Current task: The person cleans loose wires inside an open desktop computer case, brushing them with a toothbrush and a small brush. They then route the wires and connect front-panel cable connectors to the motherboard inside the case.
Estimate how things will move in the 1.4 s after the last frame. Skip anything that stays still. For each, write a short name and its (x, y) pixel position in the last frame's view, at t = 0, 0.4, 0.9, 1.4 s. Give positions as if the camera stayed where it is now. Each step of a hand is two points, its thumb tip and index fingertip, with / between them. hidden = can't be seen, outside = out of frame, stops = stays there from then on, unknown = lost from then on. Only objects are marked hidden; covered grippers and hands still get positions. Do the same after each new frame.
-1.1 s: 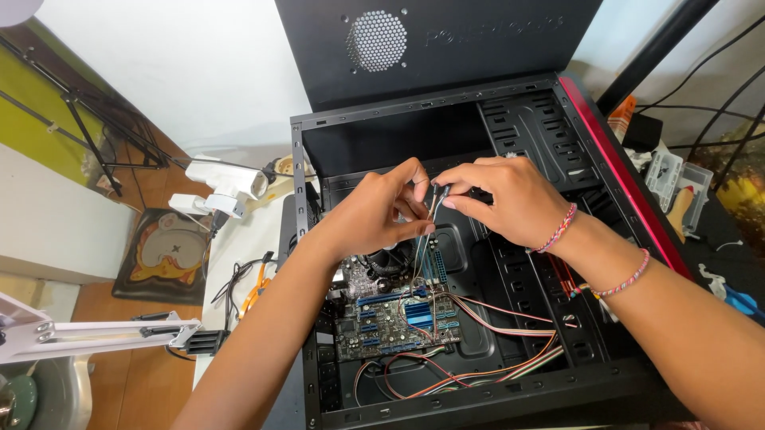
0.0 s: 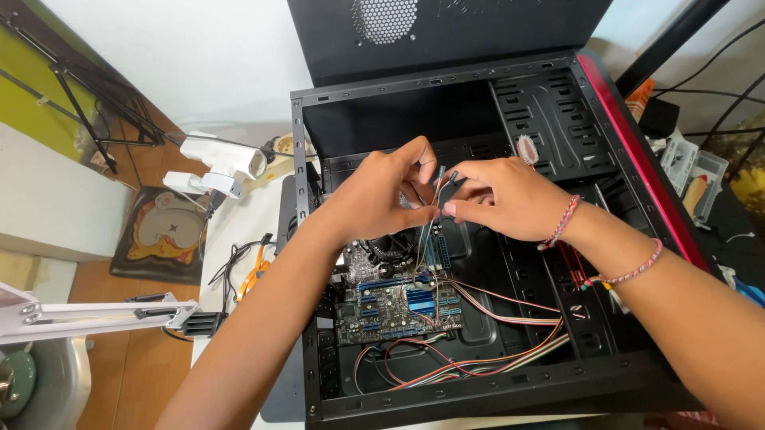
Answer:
bundle of thin front-panel wires with black connectors: (439, 197) (439, 194) (453, 219) (444, 223)
left hand: (436, 213)/(417, 178) (438, 211)/(419, 178) (441, 237)/(445, 204) (430, 238)/(434, 222)
right hand: (450, 211)/(446, 191) (448, 201)/(448, 199) (454, 241)/(456, 231) (462, 231)/(461, 214)

